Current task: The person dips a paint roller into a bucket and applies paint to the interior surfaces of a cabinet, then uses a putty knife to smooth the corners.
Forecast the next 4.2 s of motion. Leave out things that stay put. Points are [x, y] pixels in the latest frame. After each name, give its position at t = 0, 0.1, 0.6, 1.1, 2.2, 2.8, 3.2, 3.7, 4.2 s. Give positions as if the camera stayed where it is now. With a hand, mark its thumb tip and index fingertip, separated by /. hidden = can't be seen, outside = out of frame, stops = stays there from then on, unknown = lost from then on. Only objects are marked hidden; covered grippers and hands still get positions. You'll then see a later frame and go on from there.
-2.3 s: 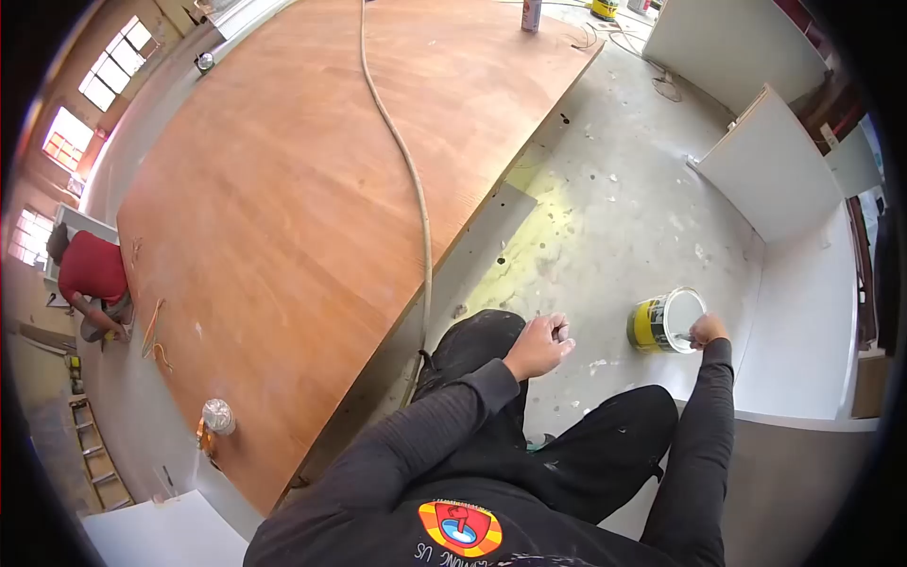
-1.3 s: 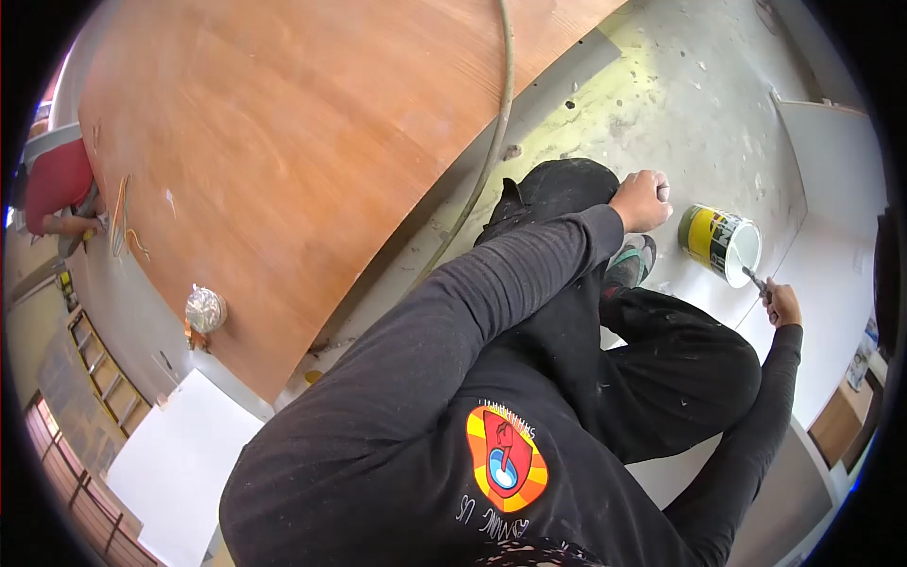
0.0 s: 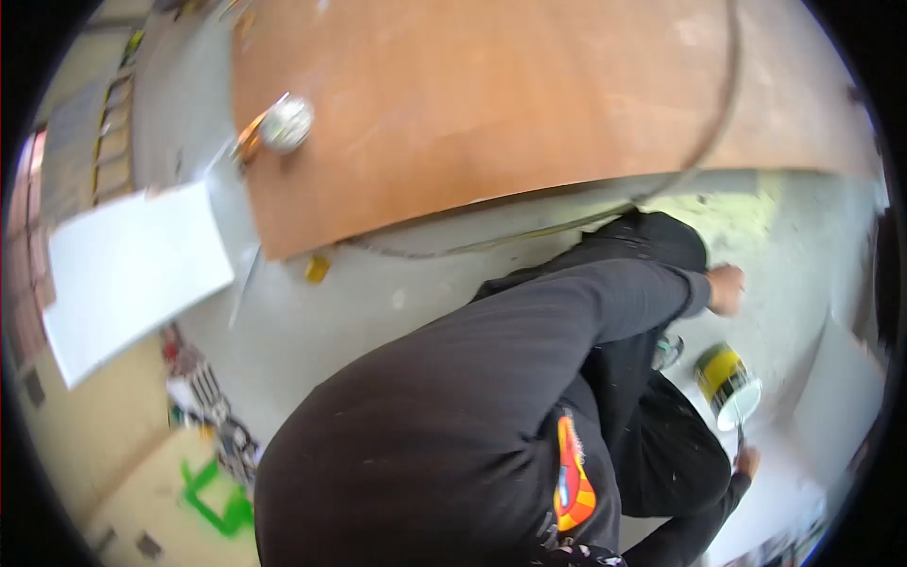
small white paint roller: [740, 431] [740, 432] [746, 425] [706, 444] [644, 463] [645, 481] [633, 503] [649, 478] [637, 520]
left hand: [730, 303]/[736, 292] [731, 302]/[733, 298] [726, 309]/[729, 303] [724, 314]/[729, 307] [728, 305]/[730, 303] [722, 320]/[724, 317] [725, 339]/[727, 335] [722, 316]/[726, 313] [722, 318]/[726, 313]
right hand: [740, 445]/[742, 446] [739, 443]/[737, 449] [748, 437]/[747, 441] [698, 460]/[694, 449] [624, 458]/[621, 453] [633, 466]/[627, 467] [633, 490]/[628, 487] [635, 466]/[630, 466] [635, 502]/[631, 500]

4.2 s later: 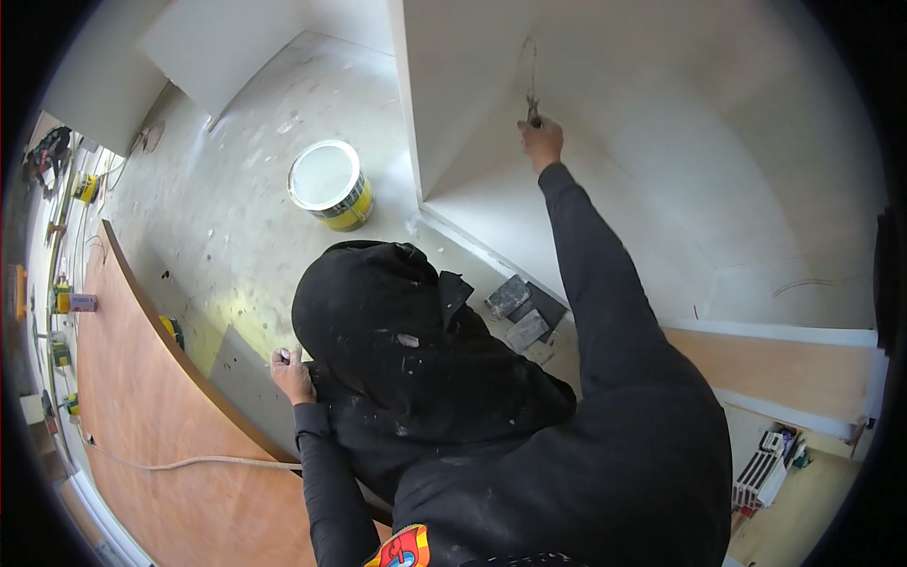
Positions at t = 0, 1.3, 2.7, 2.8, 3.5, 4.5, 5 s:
small white paint roller: [533, 94] [489, 160] [456, 241] [459, 215] [470, 193] [451, 222] [518, 112]
right hand: [518, 128]/[523, 131] [479, 194]/[488, 194] [463, 289]/[473, 281] [460, 260]/[470, 256] [465, 232]/[476, 230] [460, 270]/[471, 264] [505, 144]/[510, 147]

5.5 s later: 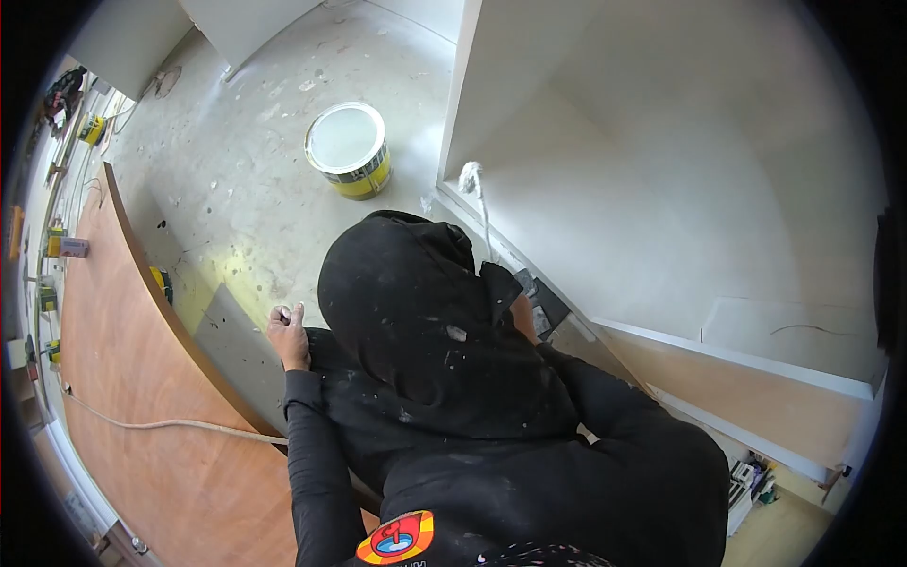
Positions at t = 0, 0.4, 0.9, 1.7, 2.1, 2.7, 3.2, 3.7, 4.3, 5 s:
small white paint roller: [485, 224] [511, 156] [482, 199] [572, 74] [475, 202] [540, 122] [547, 112] [504, 166] [560, 107] [548, 114]
right hand: [486, 294]/[498, 281] [496, 204]/[509, 208] [487, 265]/[502, 257] [549, 108]/[553, 114] [491, 277]/[505, 270] [523, 169]/[532, 176] [521, 158]/[533, 165] [510, 242]/[522, 244] [540, 141]/[543, 149] [535, 179]/[542, 183]

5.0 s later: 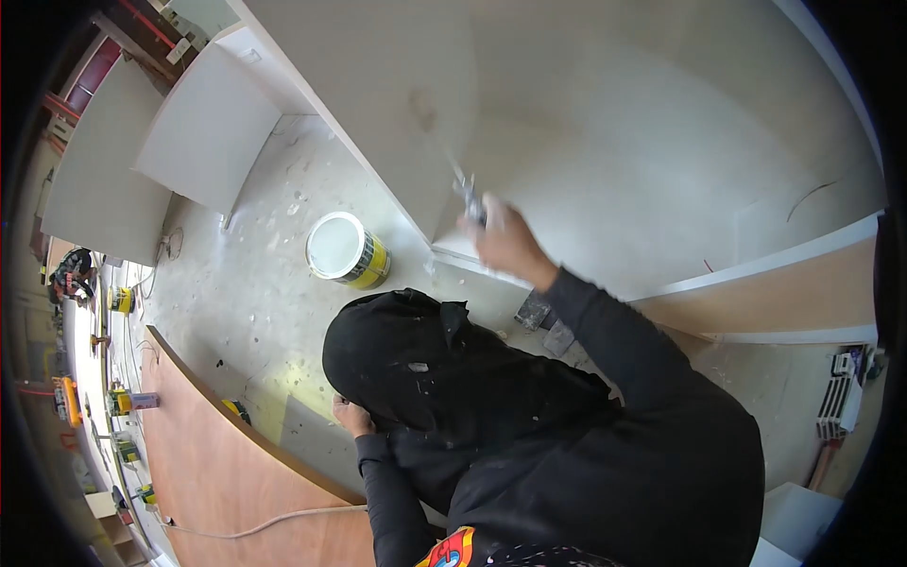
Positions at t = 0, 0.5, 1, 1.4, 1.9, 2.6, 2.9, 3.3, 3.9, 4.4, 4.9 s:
small white paint roller: [452, 162] [473, 93] [495, 238] [428, 156] [442, 209] [436, 201] [378, 93] [395, 119] [340, 62] [331, 46] [444, 222]
left hand: [352, 387]/[351, 388] [351, 389]/[347, 401] [352, 394]/[348, 406] [348, 403]/[345, 416] [348, 410]/[346, 423] [348, 402]/[346, 417] [347, 403]/[345, 417] [347, 399]/[343, 413] [348, 397]/[343, 409] [348, 397]/[344, 410] [349, 405]/[345, 418]
right hand: [468, 219]/[479, 217] [470, 134]/[481, 141] [508, 309]/[515, 310] [411, 234]/[413, 238] [437, 270]/[441, 273] [421, 269]/[426, 270] [364, 197]/[371, 205] [382, 214]/[389, 222] [327, 185]/[339, 202] [311, 177]/[321, 194] [446, 278]/[449, 280]

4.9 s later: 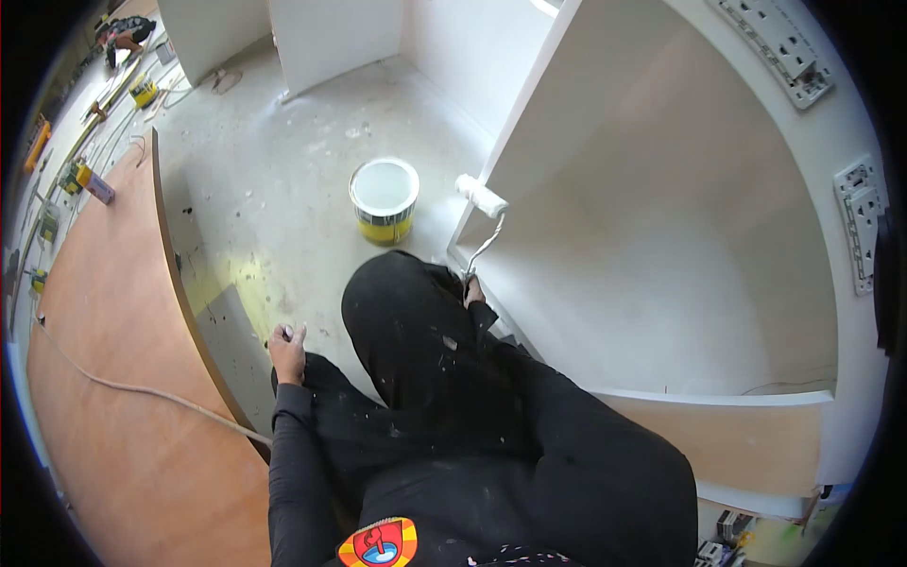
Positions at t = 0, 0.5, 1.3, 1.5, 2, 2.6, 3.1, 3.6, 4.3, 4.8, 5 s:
small white paint roller: [490, 234] [458, 230] [488, 229] [466, 246] [472, 245] [464, 251] [515, 199] [462, 258] [454, 235] [414, 158] [413, 156]
left hand: [301, 328]/[291, 338] [297, 325]/[288, 336] [298, 326]/[288, 338] [298, 330]/[288, 341] [294, 329]/[285, 339] [296, 326]/[287, 336] [297, 325]/[287, 335] [296, 327]/[286, 337] [307, 323]/[296, 329] [338, 322]/[332, 327] [345, 326]/[342, 332]
right hand: [461, 277]/[460, 281] [543, 246]/[537, 233] [510, 204]/[515, 206] [476, 226]/[478, 225] [490, 218]/[493, 220] [481, 228]/[485, 228] [585, 155]/[586, 160] [476, 241]/[477, 240] [511, 274]/[515, 261] [483, 219]/[484, 209] [459, 200]/[461, 199]

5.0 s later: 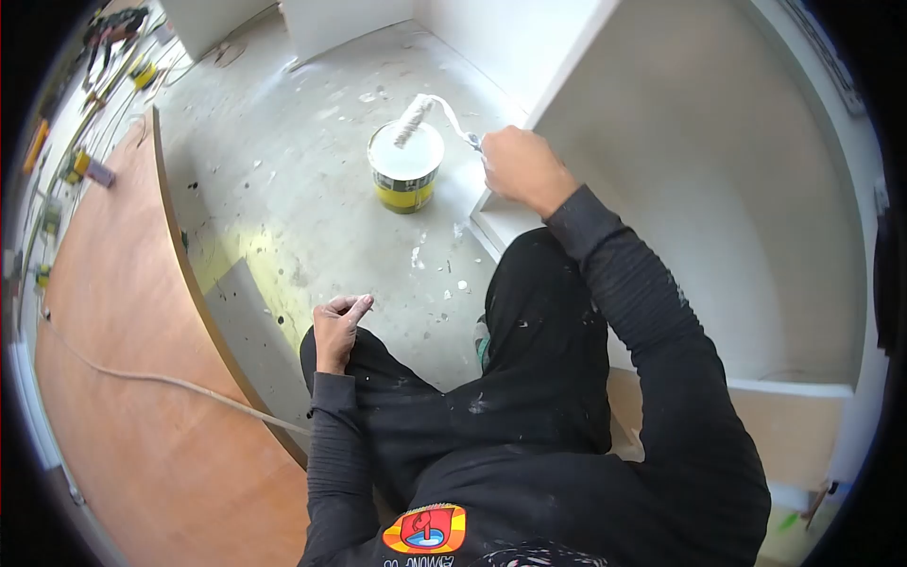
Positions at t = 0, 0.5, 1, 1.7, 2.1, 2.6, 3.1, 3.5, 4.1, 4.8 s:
small white paint roller: [445, 113] [404, 153] [422, 156] [414, 151] [411, 163] [407, 185] [403, 210] [400, 232] [401, 204] [421, 216]
yellow and black paint bucket: [405, 164] [405, 164] [405, 164] [405, 164] [403, 164] [399, 162] [384, 200] [376, 227] [378, 220] [380, 218]
left hand: [368, 300]/[364, 306] [353, 310]/[353, 310] [352, 322]/[350, 319] [381, 217]/[372, 214] [382, 175]/[380, 176] [384, 187]/[380, 194] [359, 227]/[363, 229] [347, 254]/[355, 254] [354, 244]/[360, 245] [358, 241]/[368, 245]
right hand: [497, 162]/[497, 161] [417, 138]/[417, 139] [422, 141]/[422, 141] [426, 128]/[423, 124] [420, 143]/[419, 141] [426, 158]/[424, 157] [413, 188]/[410, 187] [416, 201]/[414, 199] [438, 205]/[457, 196] [494, 277]/[491, 277]

